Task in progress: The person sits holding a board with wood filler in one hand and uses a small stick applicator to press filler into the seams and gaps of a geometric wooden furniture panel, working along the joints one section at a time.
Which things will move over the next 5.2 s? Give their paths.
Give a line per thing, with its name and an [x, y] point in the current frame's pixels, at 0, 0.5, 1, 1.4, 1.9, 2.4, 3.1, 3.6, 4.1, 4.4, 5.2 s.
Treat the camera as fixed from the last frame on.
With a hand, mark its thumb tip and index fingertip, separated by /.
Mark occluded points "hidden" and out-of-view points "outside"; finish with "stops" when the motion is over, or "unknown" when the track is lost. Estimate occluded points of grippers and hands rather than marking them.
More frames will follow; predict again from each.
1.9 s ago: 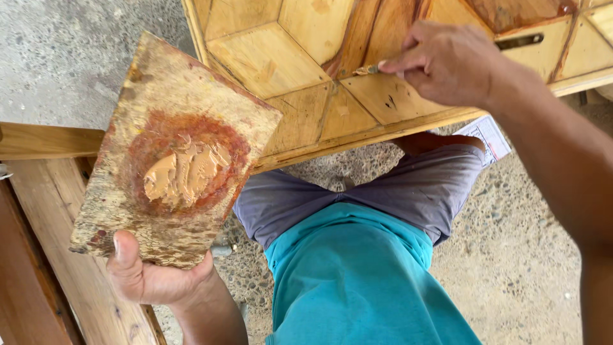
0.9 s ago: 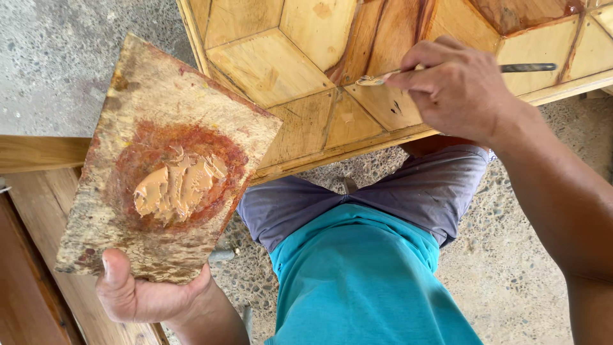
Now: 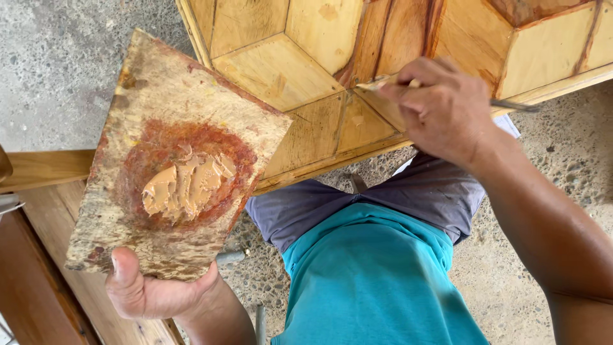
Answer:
wooden board with filler: [175, 165] [168, 158] [158, 146] [150, 140] [145, 138] [145, 142] [167, 183] [194, 199] [191, 196] [189, 189] [162, 148]
thin metal stick applicator: [374, 86] [373, 93] [385, 89] [396, 91] [396, 102] [389, 96] [407, 69] [403, 71] [422, 67] [426, 61] [413, 78]
left hand: [111, 252]/[118, 194] [103, 242]/[110, 191] [82, 226]/[99, 175] [72, 222]/[88, 172] [68, 222]/[90, 171] [75, 228]/[97, 168] [110, 280]/[125, 199] [143, 299]/[137, 234] [150, 303]/[140, 211] [135, 284]/[134, 198] [92, 236]/[129, 169]
right hand: [403, 96]/[383, 101] [403, 118]/[384, 100] [401, 118]/[392, 101] [415, 116]/[403, 98] [408, 122]/[396, 107] [410, 111]/[399, 97] [443, 78]/[417, 75] [441, 70]/[414, 75] [459, 68]/[431, 75] [459, 69]/[434, 74] [426, 101]/[417, 91]

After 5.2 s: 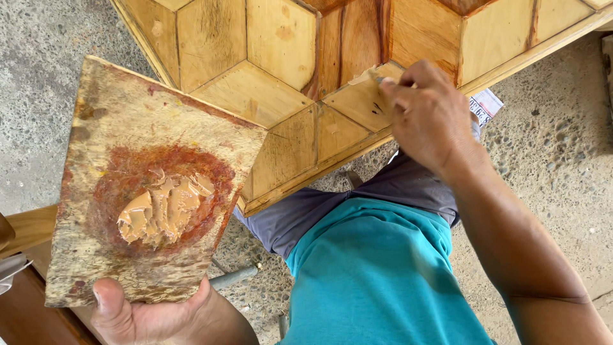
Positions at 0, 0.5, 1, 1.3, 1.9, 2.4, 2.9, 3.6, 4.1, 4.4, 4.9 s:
wooden board with filler: [151, 188] [149, 195] [163, 190] [188, 177] [294, 103] [279, 122] [184, 199] [182, 195] [159, 173] [149, 168] [146, 164]
thin metal stick applicator: [378, 79] [365, 90] [377, 82] [376, 100] [351, 123] [373, 154] [395, 60] [396, 67] [384, 78] [409, 65] [379, 82]
left hand: [97, 285]/[124, 212] [93, 291]/[107, 217] [108, 295]/[107, 239] [154, 262]/[133, 213] [252, 164]/[251, 149] [235, 185]/[224, 149] [160, 295]/[128, 246] [156, 288]/[127, 239] [112, 259]/[104, 200] [102, 250]/[97, 189] [92, 247]/[84, 189]
right hand: [394, 98]/[385, 90] [391, 104]/[378, 91] [387, 104]/[378, 90] [392, 113]/[380, 96] [374, 148]/[362, 130] [398, 159]/[383, 144] [425, 68]/[405, 69] [421, 78]/[403, 73] [405, 96]/[394, 83] [423, 84]/[414, 71] [396, 102]/[386, 90]

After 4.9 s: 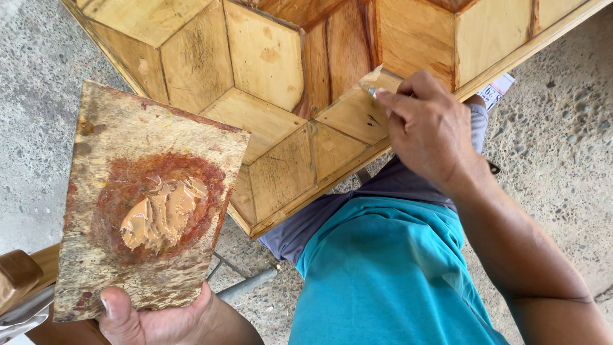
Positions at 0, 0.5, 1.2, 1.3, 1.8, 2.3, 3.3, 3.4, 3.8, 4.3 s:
wooden board with filler: [149, 203] [153, 206] [150, 215] [150, 215] [151, 216] [159, 215] [338, 125] [342, 127] [198, 188] [167, 212]
thin metal stick applicator: [371, 91] [369, 95] [401, 67] [397, 71] [387, 84] [386, 85] [394, 148] [393, 152] [433, 91] [406, 73]
left hand: [106, 296]/[96, 233] [108, 295]/[110, 228] [106, 307]/[110, 238] [109, 315]/[96, 246] [112, 317]/[98, 245] [121, 312]/[104, 250] [299, 190]/[294, 179] [301, 190]/[297, 177] [180, 279]/[162, 242] [141, 307]/[122, 256]
right hand: [391, 109]/[380, 99] [394, 115]/[380, 103] [420, 89]/[409, 76] [418, 91]/[406, 79] [404, 106]/[393, 93] [403, 108]/[389, 92] [418, 169]/[407, 157] [416, 179]/[403, 164] [451, 113]/[439, 98] [429, 92]/[412, 83]

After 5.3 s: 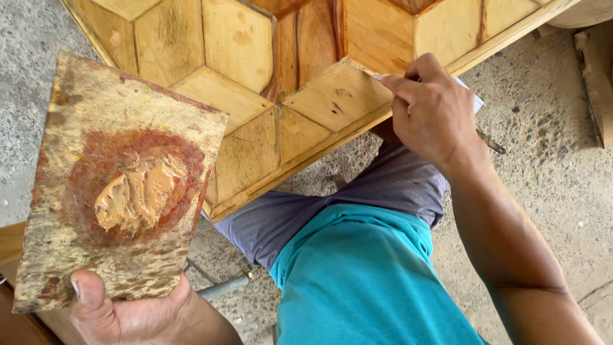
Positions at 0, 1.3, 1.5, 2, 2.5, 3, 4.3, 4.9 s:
wooden board with filler: [119, 187] [177, 251] [177, 249] [182, 253] [173, 225] [171, 198] [144, 200] [180, 242]
thin metal stick applicator: [375, 76] [383, 78] [357, 55] [372, 65] [403, 83] [387, 82] [410, 93] [378, 58]
left hand: [78, 278]/[67, 230] outside/[142, 322] outside/[144, 324] outside/[150, 318] [163, 327]/[125, 286] [133, 303]/[123, 224] [86, 299]/[71, 256] outside/[143, 331]
right hand: [397, 96]/[383, 89] [407, 47]/[392, 71] [385, 29]/[370, 47] [397, 35]/[381, 58] [430, 83]/[407, 81] [413, 96]/[399, 81] [433, 107]/[416, 101] [408, 43]/[387, 57]

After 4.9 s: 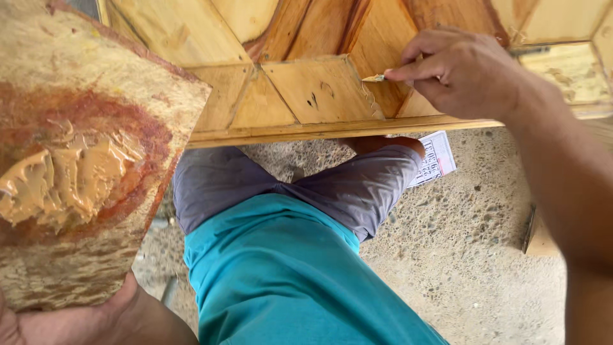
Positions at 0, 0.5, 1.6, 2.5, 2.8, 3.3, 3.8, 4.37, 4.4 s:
wooden board with filler: [81, 158] [84, 160] [93, 178] [95, 176] [94, 171] [87, 156] [73, 84] [48, 72] [48, 75]
thin metal stick applicator: [379, 78] [386, 123] [381, 107] [394, 119] [393, 123] [394, 117] [404, 114] [354, 119] [353, 116]
left hand: outside [9, 304]/outside [18, 300]/[1, 252] [26, 285]/[11, 238] [26, 272]/[10, 227] [26, 248]/[12, 196] outside outside outside
right hand: [412, 79]/[388, 82] [424, 118]/[405, 125] [415, 93]/[394, 104] [427, 114]/[410, 115] [420, 123]/[407, 126] [423, 126]/[406, 120] [416, 132]/[406, 120] [381, 135]/[366, 124] [379, 133]/[363, 122]

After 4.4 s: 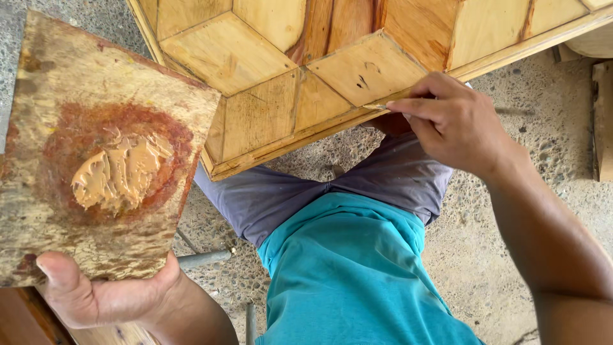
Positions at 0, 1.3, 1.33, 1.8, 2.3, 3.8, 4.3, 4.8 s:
wooden board with filler: [103, 160] [89, 184] [88, 183] [84, 180] [82, 145] [92, 143] [170, 123] [322, 75]
thin metal stick applicator: [380, 106] [374, 106] [376, 104] [389, 98] [367, 119] [394, 117] [365, 128] [370, 94]
left hand: [42, 264]/[39, 208] [50, 299]/[10, 248] [48, 297]/[12, 238] [22, 277]/[46, 204] [11, 244]/[36, 172] outside/[30, 162] [103, 195]/[103, 141] [265, 123]/[262, 101]
right hand: [413, 114]/[393, 109] [407, 107]/[385, 109] [408, 106]/[386, 107] [418, 101]/[397, 102] [387, 141]/[378, 126] [390, 143]/[383, 126] [383, 150]/[376, 130] [393, 120]/[389, 103]

